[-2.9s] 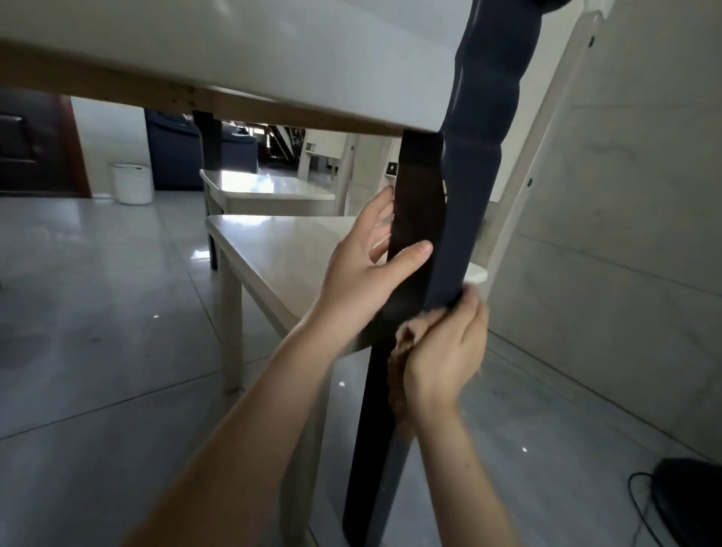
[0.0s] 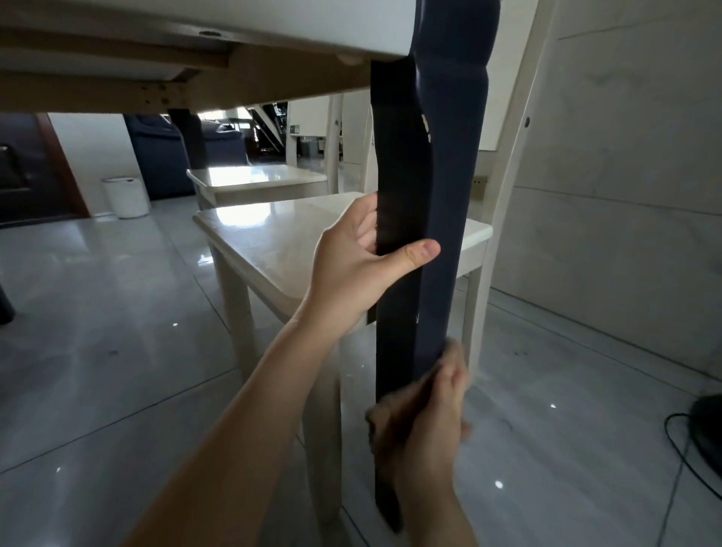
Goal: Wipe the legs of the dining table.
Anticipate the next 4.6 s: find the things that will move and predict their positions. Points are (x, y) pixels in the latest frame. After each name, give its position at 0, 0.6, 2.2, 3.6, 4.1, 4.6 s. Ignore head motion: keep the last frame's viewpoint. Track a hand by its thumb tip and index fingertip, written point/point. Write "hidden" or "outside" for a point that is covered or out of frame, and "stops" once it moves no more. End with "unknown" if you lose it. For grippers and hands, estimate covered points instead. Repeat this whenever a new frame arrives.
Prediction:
brown cleaning cloth: (397, 420) (422, 346) (412, 403) (406, 437) (425, 354) (382, 537)
right hand: (416, 348)/(443, 337) (450, 327)/(464, 295) (443, 344)/(449, 322) (445, 366)/(439, 341) (455, 300)/(450, 275) (432, 454)/(408, 472)

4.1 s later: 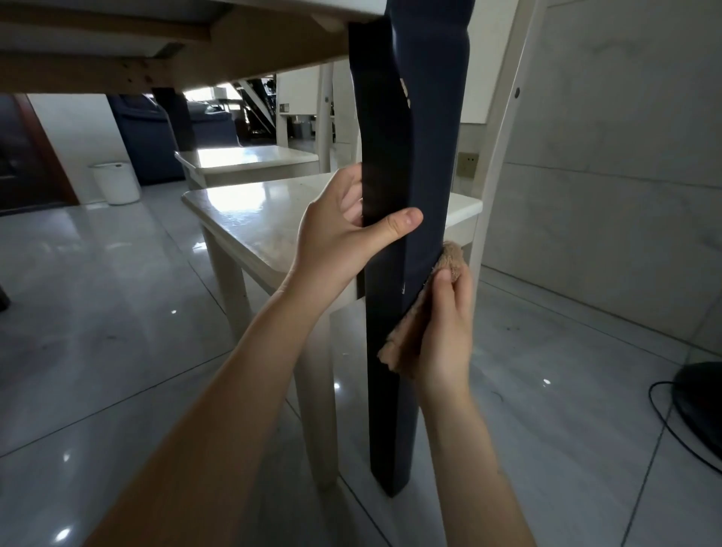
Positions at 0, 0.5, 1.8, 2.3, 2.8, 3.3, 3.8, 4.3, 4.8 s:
brown cleaning cloth: (413, 325) (377, 500) (412, 533) hidden hidden hidden hidden hidden hidden
left hand: (412, 219)/(383, 178) (415, 214)/(383, 173) (389, 435)/(394, 427) unknown
right hand: (442, 271)/(437, 247) (424, 423)/(401, 440) (459, 505)/(431, 493) unknown

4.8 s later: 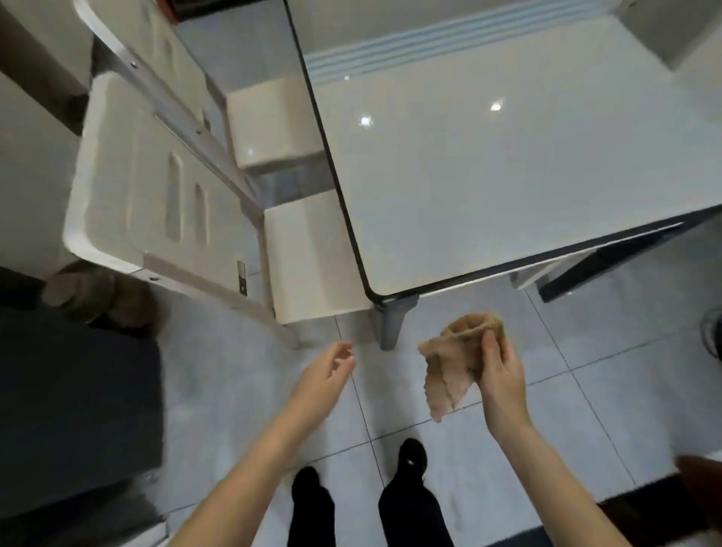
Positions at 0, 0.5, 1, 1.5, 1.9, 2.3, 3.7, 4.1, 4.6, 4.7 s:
brown cleaning cloth: (455, 361) (406, 309) (390, 326) (400, 313) (402, 305) (385, 336) (380, 349) (379, 346) (374, 355) (376, 352)
left hand: (355, 357)/(357, 349) (376, 288)/(376, 271) (375, 298)/(386, 275) (375, 304)/(382, 281) (376, 303)/(381, 281) (373, 305)/(379, 284) (390, 322)/(379, 296) (389, 317)/(381, 295) unknown
right hand: (487, 330)/(472, 326) (424, 302)/(427, 287) (388, 331)/(399, 320) (400, 319)/(412, 303) (399, 309)/(411, 298) (382, 333)/(396, 329) (396, 342)/(395, 331) (396, 343)/(393, 337) stops

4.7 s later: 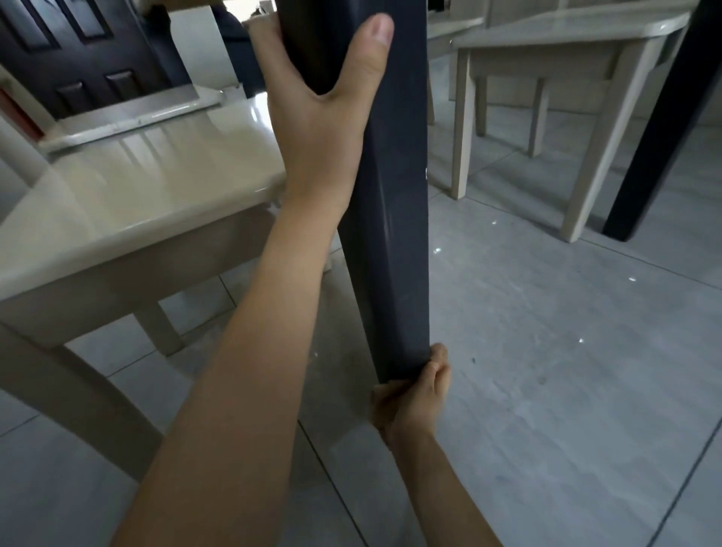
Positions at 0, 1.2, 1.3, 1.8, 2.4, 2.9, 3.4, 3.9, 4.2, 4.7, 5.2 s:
brown cleaning cloth: (391, 399) (384, 416) (377, 392) (391, 358) (378, 303) (385, 303) (389, 354) (390, 308) (391, 385) (466, 345) hidden
left hand: (369, 40)/(323, 44) (372, 46)/(322, 49) (374, 42)/(322, 45) (373, 50)/(323, 45) (374, 48)/(322, 43) (373, 47)/(323, 43) (381, 38)/(320, 32) (379, 33)/(320, 26) (377, 35)/(322, 35) (382, 10)/(310, 21) unknown
right hand: (431, 353)/(419, 343) (425, 371)/(436, 354) (422, 346)/(431, 329) (436, 327)/(435, 311) (439, 264)/(434, 247) (434, 274)/(427, 260) (434, 324)/(418, 303) (432, 277)/(423, 249) (436, 334)/(424, 331) (523, 256)/(506, 256) unknown

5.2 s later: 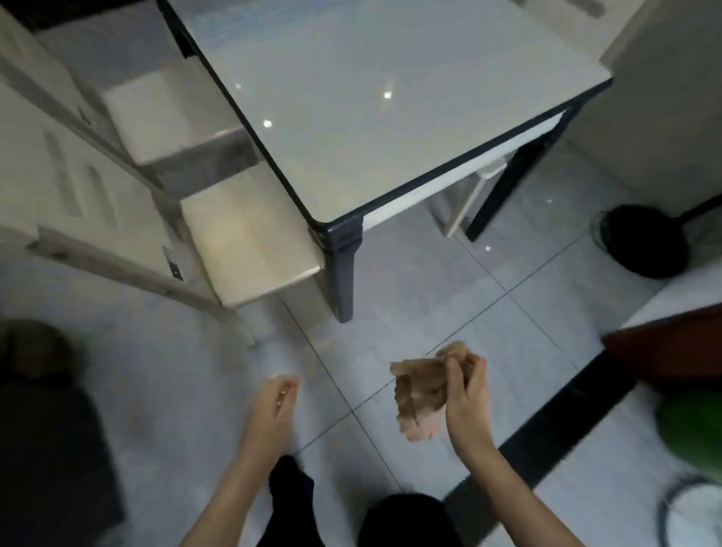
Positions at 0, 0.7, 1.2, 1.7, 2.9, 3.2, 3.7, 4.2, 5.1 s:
brown cleaning cloth: (423, 391) (359, 489) (34, 440) outside outside outside outside outside outside
left hand: (296, 390)/(303, 389) outside outside outside outside outside outside outside outside
right hand: (451, 362)/(451, 361) (363, 485)/(374, 475) (49, 400)/(38, 390) outside outside outside outside outside outside

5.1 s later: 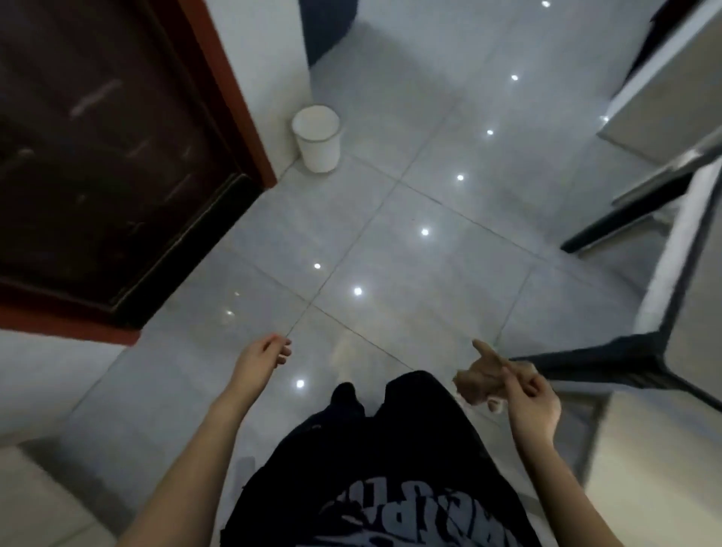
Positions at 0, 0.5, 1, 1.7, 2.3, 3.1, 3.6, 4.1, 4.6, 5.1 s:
brown cleaning cloth: (484, 379) (539, 266) (647, 180) outside outside outside outside outside outside outside
left hand: (281, 343)/(291, 350) (364, 220)/(372, 225) (536, 90)/(537, 99) outside outside outside outside outside outside outside
right hand: (508, 372)/(507, 380) (560, 264)/(558, 272) (670, 183)/(668, 191) outside outside (703, 294)/outside outside outside (721, 291)/outside outside

